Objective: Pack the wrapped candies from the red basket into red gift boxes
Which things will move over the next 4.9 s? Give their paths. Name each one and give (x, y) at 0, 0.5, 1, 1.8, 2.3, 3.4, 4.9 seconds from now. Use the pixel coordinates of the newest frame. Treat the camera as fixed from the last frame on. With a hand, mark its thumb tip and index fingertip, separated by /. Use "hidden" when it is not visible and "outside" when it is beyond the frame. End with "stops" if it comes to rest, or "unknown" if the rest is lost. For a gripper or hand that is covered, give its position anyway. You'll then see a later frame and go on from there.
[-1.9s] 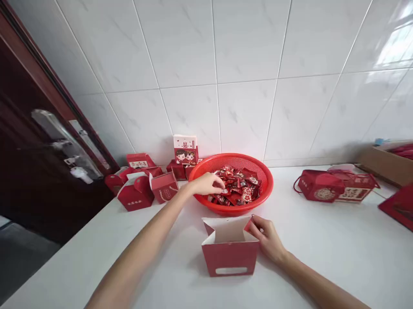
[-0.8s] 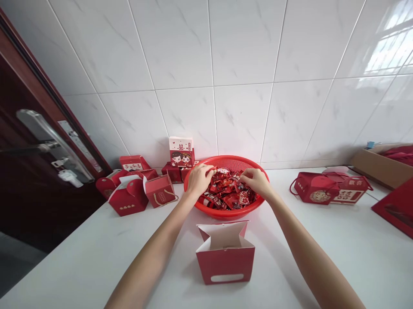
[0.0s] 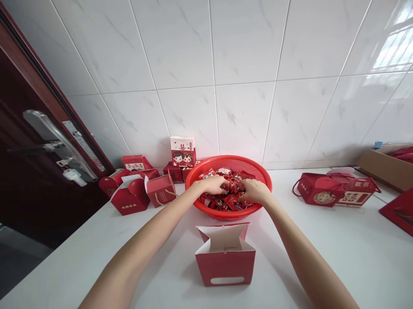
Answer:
left hand: (224, 191)/(225, 192) (233, 189)/(239, 183) (235, 183)/(234, 183) (239, 187)/(239, 181) (237, 184)/(239, 176) (220, 197)/(227, 199) (226, 165)/(221, 172)
right hand: (238, 200)/(243, 192) (236, 183)/(238, 187) (238, 174)/(246, 180) (239, 172)/(246, 178) (238, 173)/(244, 180) (240, 176)/(249, 179) (241, 175)/(240, 175)

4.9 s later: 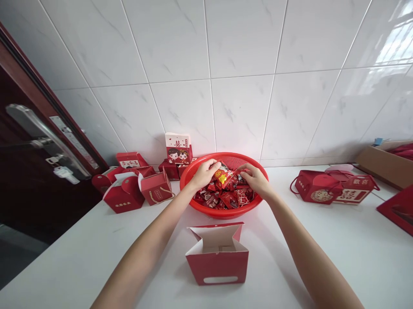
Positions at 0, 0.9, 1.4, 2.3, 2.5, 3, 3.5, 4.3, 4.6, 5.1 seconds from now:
red candy packet with yellow print: (223, 177) (224, 176) (226, 175) (231, 178) stops
left hand: (222, 163)/(217, 170) (221, 162)/(218, 168) (223, 164)/(218, 169) (200, 202)/(211, 199) (203, 201)/(209, 200) (208, 194)/(214, 184) (212, 202)/(220, 186) (217, 187)/(220, 184) (218, 180)/(219, 181) (218, 195)/(218, 196)
right hand: (238, 173)/(237, 173) (229, 177)/(237, 184) (233, 175)/(238, 182) (235, 176)/(244, 183) (236, 176)/(244, 183) (234, 176)/(242, 184) (235, 175)/(244, 183) stops

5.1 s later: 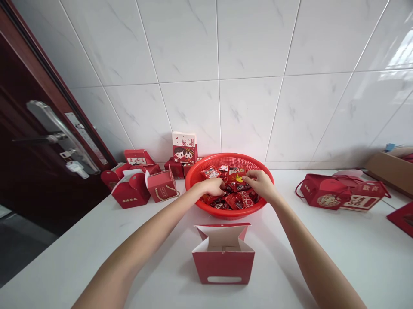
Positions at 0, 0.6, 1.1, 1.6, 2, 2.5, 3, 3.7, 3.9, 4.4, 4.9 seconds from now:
dark red candy with white label: hidden hidden hidden hidden hidden (222, 172) (225, 172) (225, 176) (224, 175) (227, 172) (231, 169)
left hand: (222, 195)/(222, 196) (221, 204)/(223, 199) (221, 203)/(222, 201) (225, 179)/(223, 180) (224, 176)/(221, 177) (223, 169)/(219, 170) (225, 181)/(222, 172) (222, 181)/(227, 169) (221, 181)/(229, 169) (227, 173)/(229, 166) (232, 172)/(231, 162)
right hand: (243, 176)/(247, 183) (243, 177)/(246, 184) (243, 177)/(247, 184) (244, 175)/(250, 182) (243, 176)/(248, 183) (240, 183)/(247, 189) (239, 184)/(245, 190) (243, 178)/(240, 169) (242, 179)/(239, 173) (237, 177)/(239, 169) (240, 170)/(244, 166)

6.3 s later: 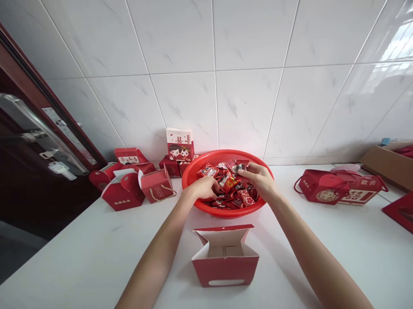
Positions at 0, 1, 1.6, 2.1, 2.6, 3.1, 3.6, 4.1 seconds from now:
left hand: (214, 198)/(219, 194) (215, 180)/(216, 176) (216, 194)/(220, 196) (211, 204)/(218, 200) (224, 184)/(221, 189) (225, 178)/(219, 183) (211, 174)/(214, 170) (203, 196)/(213, 197)

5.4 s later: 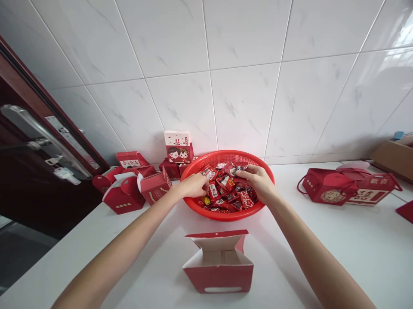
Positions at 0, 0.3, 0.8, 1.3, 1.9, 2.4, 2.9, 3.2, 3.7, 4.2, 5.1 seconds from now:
small red wrapped candy: (240, 169) (240, 169) (240, 169) (241, 169) (242, 168) (243, 169) (242, 170) (244, 170) (246, 170) (246, 169) (264, 163)
dark red candy with white label: (232, 170) (231, 170) (232, 170) (232, 170) (233, 168) (234, 168) hidden hidden hidden (228, 172) (246, 159)
yellow wrapped candy: (207, 201) (207, 200) (208, 200) (210, 188) (222, 176) (223, 175) (226, 176) (234, 179) (232, 181) (229, 180) (245, 165)
left hand: (202, 193)/(204, 196) (207, 197)/(209, 202) (203, 204)/(205, 203) (216, 193)/(209, 191) (223, 183)/(226, 171) (224, 182)/(224, 172) (224, 182)/(226, 174) (231, 182)/(231, 177) (231, 194)/(222, 192) (227, 168)/(230, 166) (226, 178)/(224, 177)
right hand: (234, 171)/(235, 170) (234, 171)/(234, 170) (234, 172)/(234, 170) (234, 171)/(234, 170) (236, 170)/(238, 170) (235, 170)/(238, 169) (232, 173)/(235, 171) (232, 176)/(236, 171) (233, 172)/(236, 169) (233, 174)/(236, 171) (251, 162)/(254, 161)

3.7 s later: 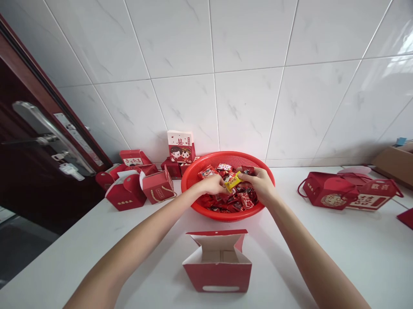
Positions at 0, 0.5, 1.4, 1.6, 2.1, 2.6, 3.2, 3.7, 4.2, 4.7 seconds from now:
red candy packet with yellow print: (229, 184) (229, 184) (229, 184) (231, 183) (225, 191) stops
small red wrapped candy: (247, 171) (247, 170) (265, 165) (266, 165) (266, 165) (266, 165) (263, 165) (300, 214) (251, 207) (243, 200)
dark red candy with white label: hidden (229, 172) (247, 161) (248, 161) (248, 160) (246, 160) (234, 166) (244, 244) (225, 238) (218, 215)
yellow wrapped candy: (233, 181) (229, 180) (245, 166) (246, 166) (245, 166) (245, 167) (236, 179) (262, 262) (237, 256) (223, 230)
white candy packet with red pattern: (225, 167) (225, 167) (225, 167) (225, 167) (225, 167) (220, 157) (197, 170) hidden outside outside
left hand: (231, 194)/(222, 193) (228, 169)/(231, 167) (226, 178)/(225, 178) (230, 186)/(221, 185) (224, 167)/(224, 167) (227, 161)/(224, 156) (205, 172)/(200, 156) (188, 259)/(209, 273) (180, 273)/(217, 254) (178, 281)/(206, 279)
right hand: (234, 173)/(237, 170) (234, 174)/(237, 171) (252, 164)/(254, 162) (253, 163)/(257, 162) (253, 164)/(255, 162) (252, 164)/(254, 162) (244, 169)/(249, 163) (267, 237)/(267, 230) (235, 224)/(232, 227) (230, 204)/(223, 210)

